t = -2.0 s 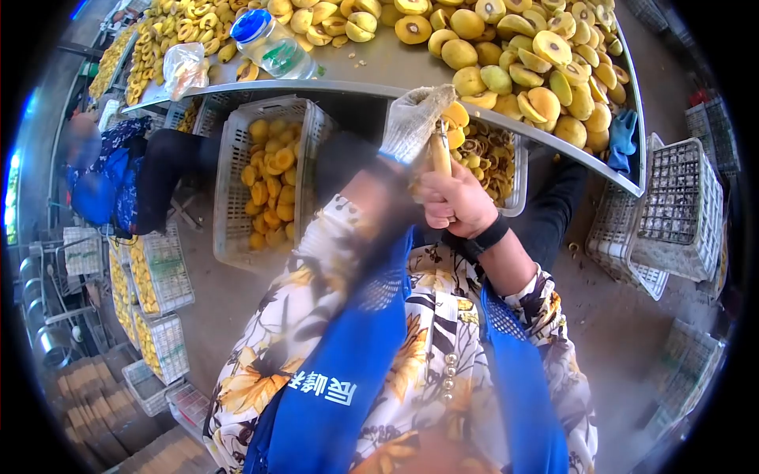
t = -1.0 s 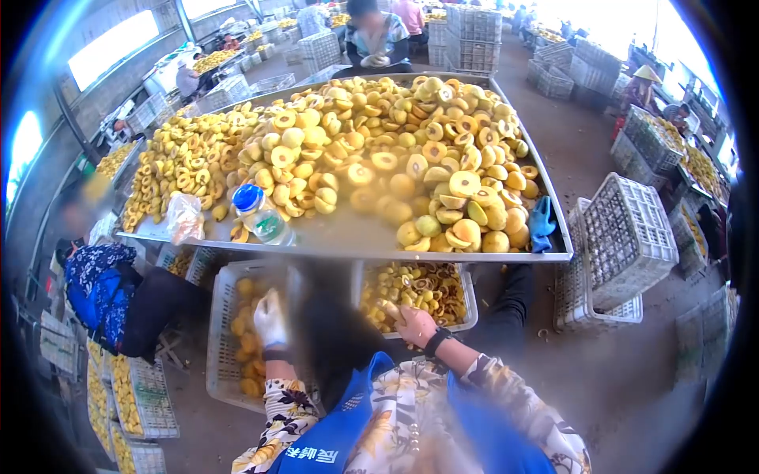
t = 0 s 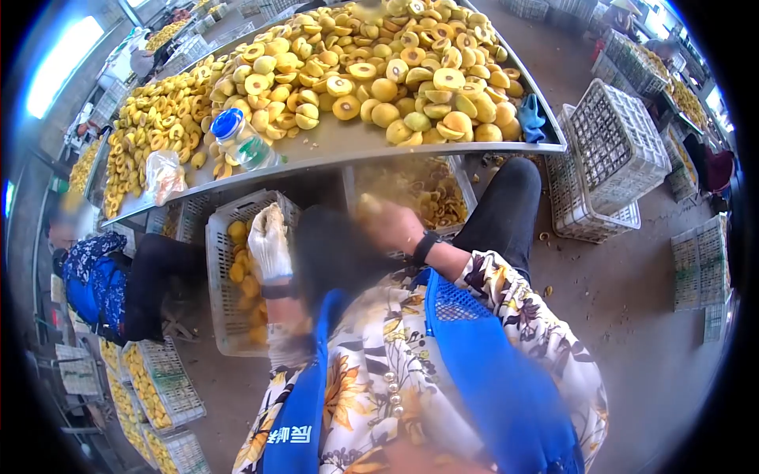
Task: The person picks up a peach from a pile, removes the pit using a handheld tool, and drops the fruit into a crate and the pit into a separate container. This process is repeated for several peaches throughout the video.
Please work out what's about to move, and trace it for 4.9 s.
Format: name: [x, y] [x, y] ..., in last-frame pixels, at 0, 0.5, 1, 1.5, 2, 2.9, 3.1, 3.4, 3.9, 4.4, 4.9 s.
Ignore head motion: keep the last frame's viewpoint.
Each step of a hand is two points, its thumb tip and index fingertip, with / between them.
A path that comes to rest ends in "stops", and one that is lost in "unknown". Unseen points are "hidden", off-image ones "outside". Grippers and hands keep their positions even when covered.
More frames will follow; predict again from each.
wooden-handled pitting tool: [369, 205] [452, 183] [507, 136] [488, 143] [514, 133] [549, 119] [550, 122] [551, 123] [551, 125] [546, 121] [547, 118]
pile of peach halves: [421, 77] [421, 77] [437, 53] [435, 55] [432, 75] [426, 64] [419, 60] [415, 73] [428, 64] [418, 65] [413, 78]
left hand: [275, 208]/[278, 206] [407, 119]/[396, 111] [471, 81]/[463, 67] [453, 90]/[444, 73] [394, 99]/[378, 82] [507, 111]/[507, 104] [494, 106]/[497, 99] [468, 103]/[473, 103] [448, 66]/[444, 64] [521, 87]/[516, 75] [481, 93]/[475, 80]
right hand: [373, 220]/[372, 212] [447, 192]/[451, 191] [499, 149]/[501, 142] [484, 153]/[485, 146] [492, 112]/[493, 107] [538, 122]/[551, 122] [538, 121]/[551, 122] [542, 118]/[553, 121] [542, 120]/[550, 122] stops

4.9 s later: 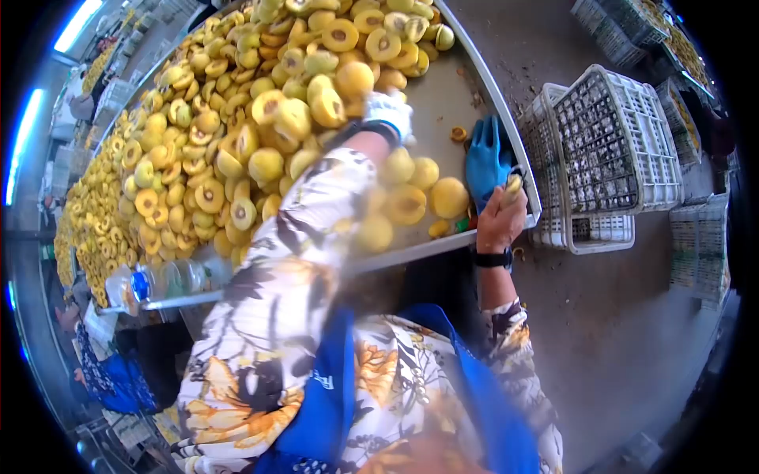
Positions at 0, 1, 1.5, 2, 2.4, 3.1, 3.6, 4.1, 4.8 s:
wooden-handled pitting tool: [512, 186] [512, 181] [505, 185] [496, 189] [461, 208] [297, 317] [298, 317] [286, 295] [297, 299]
yellow peach half: hidden hidden hidden [459, 188] [300, 259] [278, 331] [254, 310] [264, 320] [265, 289]
pile of peach halves: [314, 118] [288, 184] [273, 159] [261, 247] stops
left hand: [408, 140]/[398, 113] [434, 188]/[437, 181] [447, 190]/[446, 155] [464, 193]/[451, 172] [269, 249]/[298, 230] [254, 329]/[264, 296] [233, 310]/[248, 295] [211, 326]/[252, 302] [272, 299]/[235, 278]
right hand: [497, 189]/[513, 185] [497, 188]/[514, 183] [496, 193]/[508, 186] [491, 199]/[505, 187] [447, 219]/[457, 205] [285, 334]/[286, 314] [289, 331]/[296, 324] [275, 312]/[276, 303] [294, 314]/[307, 304]

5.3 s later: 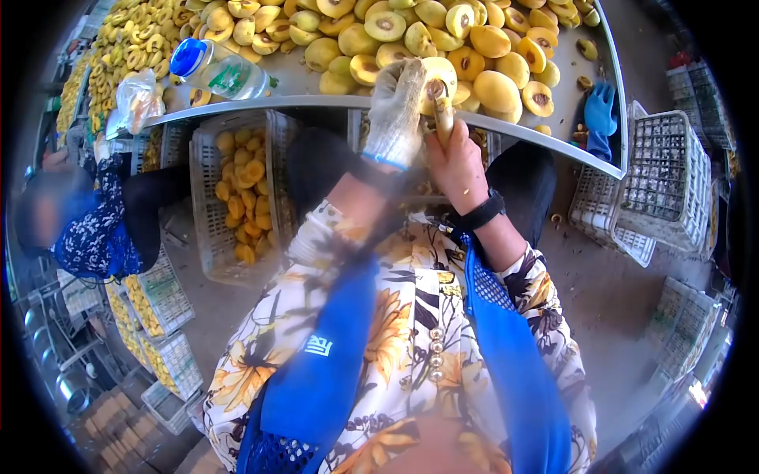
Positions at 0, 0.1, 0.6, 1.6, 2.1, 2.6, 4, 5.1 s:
wooden-handled pitting tool: [442, 113] [443, 112] [424, 119] [409, 142] [404, 148] [425, 156] [396, 119] [386, 132]
yellow peach half: [436, 84] [438, 85] [421, 89] [421, 104] [418, 113] [281, 117] hidden hidden
left hand: [416, 71]/[422, 65] [423, 80]/[423, 61] [397, 63]/[411, 61] [405, 73]/[411, 75] [402, 78]/[412, 81] [247, 110]/[275, 102] [334, 61]/[365, 63] [345, 79]/[366, 80]
right hand: [430, 137]/[446, 135] [429, 139]/[445, 136] [414, 141]/[426, 134] [394, 173]/[394, 165] [391, 180]/[390, 174] [414, 175]/[419, 164] [388, 139]/[403, 119] [384, 162]/[384, 167]

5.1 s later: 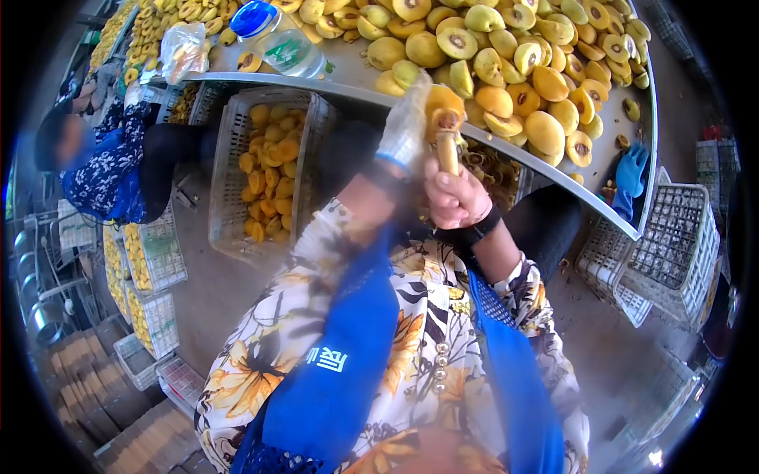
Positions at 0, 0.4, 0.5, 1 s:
wooden-handled pitting tool: [447, 148] [461, 182] stops
left hand: [419, 86]/[435, 91] [323, 86]/[308, 80] [390, 86]/[379, 69] [382, 74]/[374, 57]
right hand: [439, 177]/[436, 181] [449, 200]/[455, 194] stops

